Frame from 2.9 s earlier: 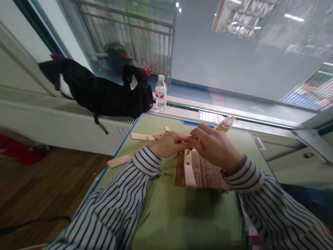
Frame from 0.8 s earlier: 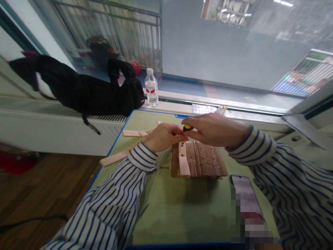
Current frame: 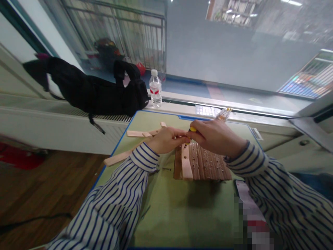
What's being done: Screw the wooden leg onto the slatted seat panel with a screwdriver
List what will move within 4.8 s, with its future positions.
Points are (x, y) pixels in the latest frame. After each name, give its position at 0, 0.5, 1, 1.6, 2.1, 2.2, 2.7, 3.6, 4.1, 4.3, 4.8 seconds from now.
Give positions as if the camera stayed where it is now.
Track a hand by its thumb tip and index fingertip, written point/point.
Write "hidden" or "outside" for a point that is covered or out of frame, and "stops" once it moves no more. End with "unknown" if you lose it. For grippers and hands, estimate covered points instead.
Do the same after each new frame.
yellow and black screwdriver: (192, 130) (189, 129) (188, 132) (186, 134) (186, 135) (184, 135) (183, 137) (183, 136) (183, 137) (185, 135) (186, 135)
left hand: (190, 141)/(194, 139) (190, 140)/(188, 140) (190, 141)/(189, 141) (182, 151)/(176, 144) (183, 152)/(178, 146) (183, 152)/(178, 146) (183, 153)/(178, 147) (183, 153)/(178, 148) (183, 153)/(179, 147) (184, 153)/(179, 147) (179, 160)/(176, 154)
right hand: (189, 133)/(195, 134) (185, 132)/(190, 130) (189, 135)/(190, 135) (184, 136)/(187, 137) (185, 132)/(189, 134) (183, 133)/(187, 135) (186, 139)/(185, 140) (183, 139)/(185, 137) (183, 138)/(187, 141) (183, 137)/(188, 138) (183, 134)/(189, 135)

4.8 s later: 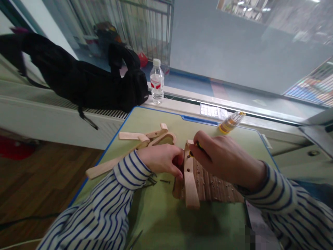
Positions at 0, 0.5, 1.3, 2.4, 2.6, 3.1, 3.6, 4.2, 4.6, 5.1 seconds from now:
yellow and black screwdriver: (195, 148) (194, 147) (197, 140) (200, 142) (200, 142) (199, 143) (200, 141) (198, 142) (199, 143) (198, 146)
left hand: (182, 177)/(179, 167) (182, 177)/(180, 169) (195, 152)/(191, 153) (200, 155)/(198, 150) (202, 156)/(197, 152) (200, 154)/(195, 154) (201, 154)/(197, 150) (198, 153)/(193, 154) (198, 155)/(196, 153) (200, 156)/(195, 157)
right hand: (192, 148)/(199, 148) (191, 147)/(197, 147) (192, 145)/(198, 142) (197, 150)/(203, 148) (198, 151)/(203, 148) (201, 150)/(202, 148) (195, 148)/(202, 147) (198, 148)/(204, 149) (194, 150)/(203, 149) (203, 152)/(202, 152)

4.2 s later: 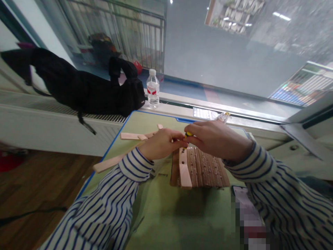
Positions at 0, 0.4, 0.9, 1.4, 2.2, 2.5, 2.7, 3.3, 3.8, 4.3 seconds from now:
right hand: (188, 138)/(194, 140) (184, 139)/(193, 140) (192, 141)/(192, 142) (187, 140)/(195, 140) (193, 141)/(194, 140) (190, 140)/(195, 138) (189, 139)/(194, 137) (191, 140)/(193, 140) (184, 139)/(192, 139) (190, 143)/(185, 139)

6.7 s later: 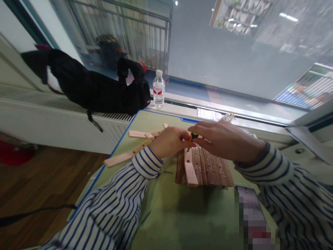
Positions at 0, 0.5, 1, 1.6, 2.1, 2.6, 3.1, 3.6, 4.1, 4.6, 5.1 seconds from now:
right hand: (196, 140)/(193, 137) (194, 137)/(198, 138) (194, 140)/(197, 137) (195, 138)/(200, 139) (195, 141)/(198, 138) (195, 138)/(199, 137) (193, 138)/(198, 135) (195, 139)/(199, 139) (193, 139)/(198, 139) (195, 141)/(198, 140) (192, 136)/(199, 137)

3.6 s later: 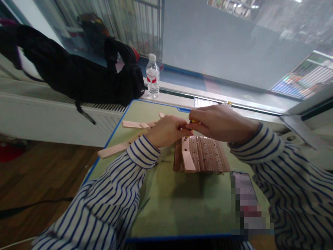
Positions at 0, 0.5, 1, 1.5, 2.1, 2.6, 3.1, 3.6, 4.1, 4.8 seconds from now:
yellow and black screwdriver: (194, 122) (194, 123) (193, 123) (195, 121) (191, 120) (191, 120) (190, 126) (183, 128) (185, 127) (189, 123)
left hand: (192, 133)/(189, 133) (192, 134)/(189, 132) (191, 134)/(190, 135) (191, 132)/(191, 131) (190, 130)/(190, 131) (189, 132)/(191, 131) (184, 145)/(176, 138) (183, 145)/(178, 138) (184, 143)/(178, 137) (190, 131)/(189, 132)
right hand: (190, 125)/(194, 126) (188, 126)/(193, 126) (190, 127)/(194, 127) (187, 123)/(194, 124) (188, 125)/(192, 126) (185, 125)/(192, 125) (186, 127)/(191, 128) (184, 129)/(187, 129) (185, 122)/(190, 124) (190, 126)/(192, 126)

